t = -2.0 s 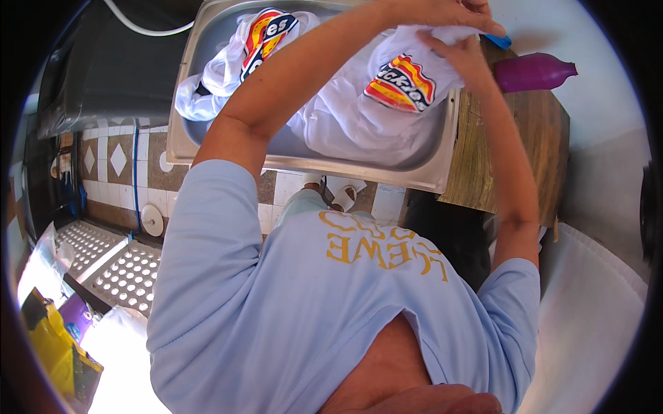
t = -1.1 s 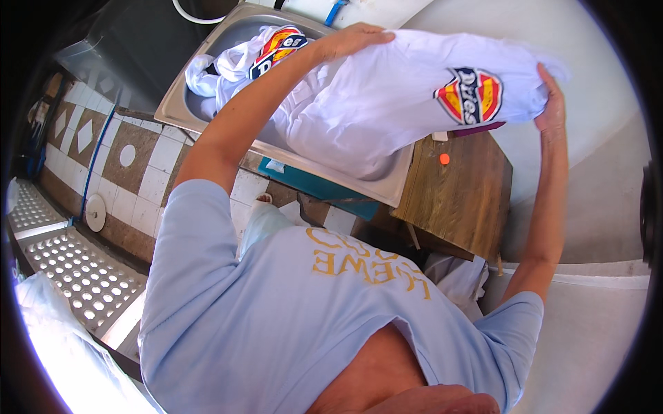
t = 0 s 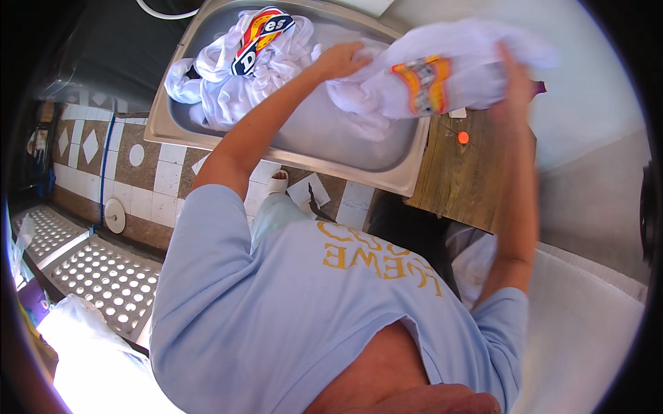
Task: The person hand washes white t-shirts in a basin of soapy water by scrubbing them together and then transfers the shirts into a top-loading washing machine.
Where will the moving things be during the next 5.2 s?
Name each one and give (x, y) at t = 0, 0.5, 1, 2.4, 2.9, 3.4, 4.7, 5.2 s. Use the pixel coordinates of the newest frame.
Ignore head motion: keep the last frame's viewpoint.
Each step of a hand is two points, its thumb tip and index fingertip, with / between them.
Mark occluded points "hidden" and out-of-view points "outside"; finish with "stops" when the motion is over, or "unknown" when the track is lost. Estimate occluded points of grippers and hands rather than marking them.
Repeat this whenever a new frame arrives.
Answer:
white tank top with Dickies logo: (440, 75) (370, 91) (382, 88) (400, 80) (414, 79) (362, 91) (391, 96) (438, 80)
left hand: (372, 60)/(363, 46) (350, 83)/(348, 69) (405, 54)/(406, 48) (424, 44)/(414, 26) (363, 47)/(366, 42) (353, 86)/(339, 71) (424, 43)/(409, 45) (378, 63)/(376, 64)
right hand: (501, 45)/(495, 41) (381, 83)/(387, 78) (399, 65)/(397, 50) (406, 52)/(404, 41) (470, 68)/(463, 61) (371, 79)/(382, 67) (397, 64)/(397, 56) unknown

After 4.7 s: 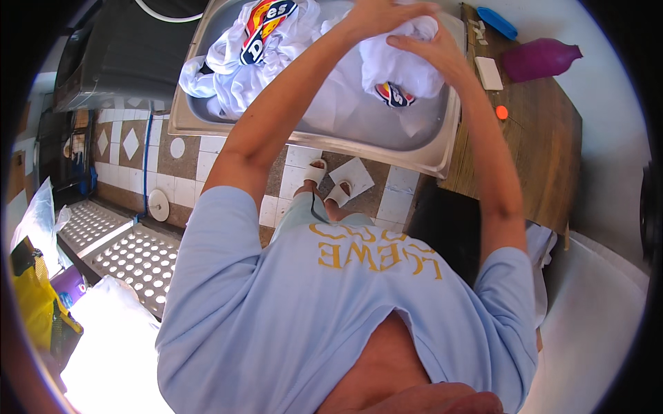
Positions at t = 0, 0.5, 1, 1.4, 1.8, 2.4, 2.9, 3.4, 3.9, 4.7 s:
white tank top with Dickies logo: (401, 64) (451, 40) (496, 23) (375, 48) (400, 55) (430, 52) (449, 56) (441, 49) (432, 41) (379, 68)
left hand: (422, 0)/(408, 6) (382, 32)/(385, 34) (375, 12)/(394, 20) (383, 2)/outside (364, 28)/(372, 12) (324, 11)/(328, 9) outside unknown

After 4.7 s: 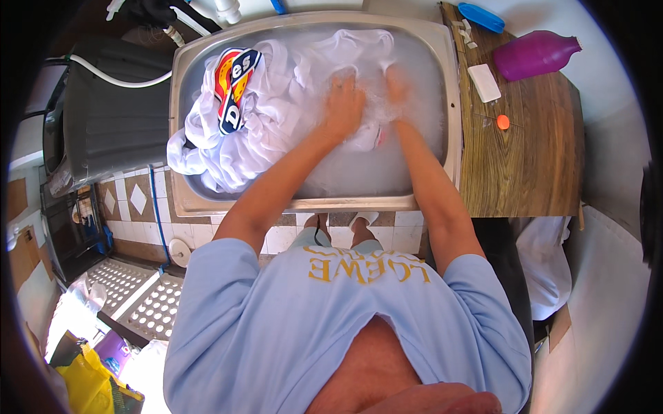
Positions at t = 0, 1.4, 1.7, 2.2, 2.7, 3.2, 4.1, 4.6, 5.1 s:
white tank top with Dickies logo: (368, 93) (365, 104) (386, 88) (468, 30) (377, 74) (369, 58) (378, 88) stops
left hand: (364, 105)/(359, 88) (359, 90)/(362, 72) (408, 41)/outside (385, 37)/(375, 16) outside (364, 113)/(313, 58) (348, 126)/(325, 83) (350, 75)/(346, 64) (434, 120)/(428, 114)
right hand: (381, 79)/(387, 71) (380, 90)/(390, 71) (423, 20)/(418, 15) unknown

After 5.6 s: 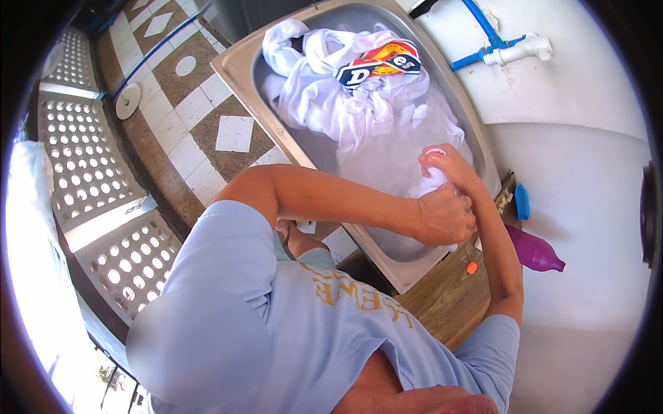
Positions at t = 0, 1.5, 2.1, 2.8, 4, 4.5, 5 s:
white tank top with Dickies logo: (432, 183) (94, 118) hidden hidden hidden hidden hidden
left hand: (450, 234)/(451, 230) (83, 116)/(85, 115) unknown
right hand: (425, 160)/(428, 169) (216, 19)/(221, 16) unknown

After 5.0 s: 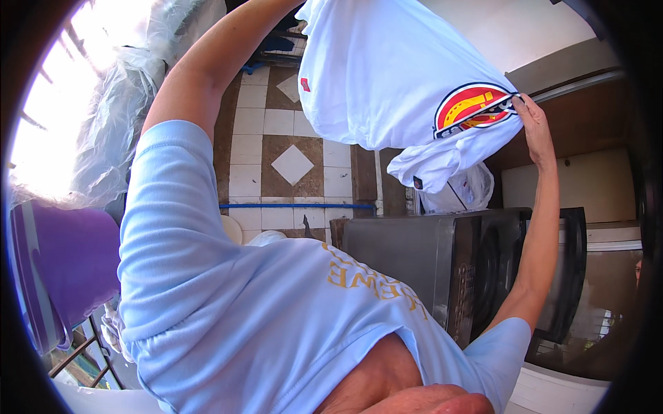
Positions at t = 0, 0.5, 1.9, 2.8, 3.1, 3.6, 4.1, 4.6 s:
white tank top with Dickies logo: (404, 88) (413, 115) (413, 125) (377, 137) (380, 137) (379, 135) (377, 133) (382, 129)
left hand: outside (371, 144)/(362, 124) (476, 70)/(482, 65) (317, 101)/(320, 99) (334, 62)/(337, 65) (364, 85)/(365, 88) (405, 97)/(410, 101) (432, 85)/(427, 84)
right hand: (515, 95)/(505, 98) (482, 60)/(474, 61) (472, 110)/(456, 98) (504, 99)/(463, 97) (502, 105)/(487, 102) (464, 125)/(453, 121) (434, 115)/(428, 103) (448, 102)/(436, 80)

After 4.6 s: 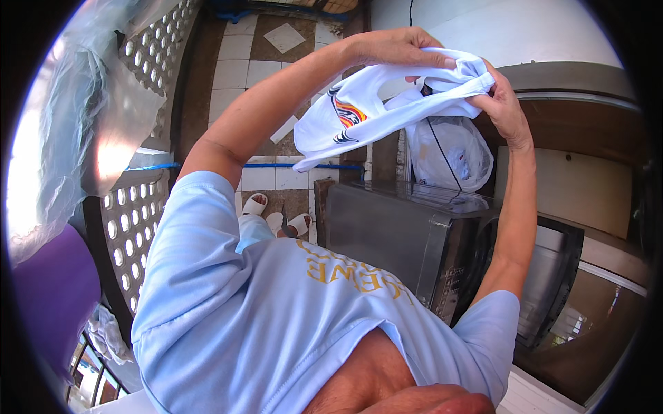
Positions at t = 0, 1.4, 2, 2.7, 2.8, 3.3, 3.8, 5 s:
white tank top with Dickies logo: (378, 109) (362, 58) (392, 55) (407, 57) (409, 56) (410, 57) (404, 71) (392, 76)
left hand: (455, 64)/(445, 58) outside outside outside outside outside outside (468, 20)/(482, 21)
right hand: (470, 89)/(459, 56) (422, 95)/(417, 88) (532, 81)/(532, 81) (552, 91)/(552, 86) (554, 93)/(554, 89) (556, 98)/(554, 95) (558, 118)/(550, 96) (489, 37)/(476, 39)

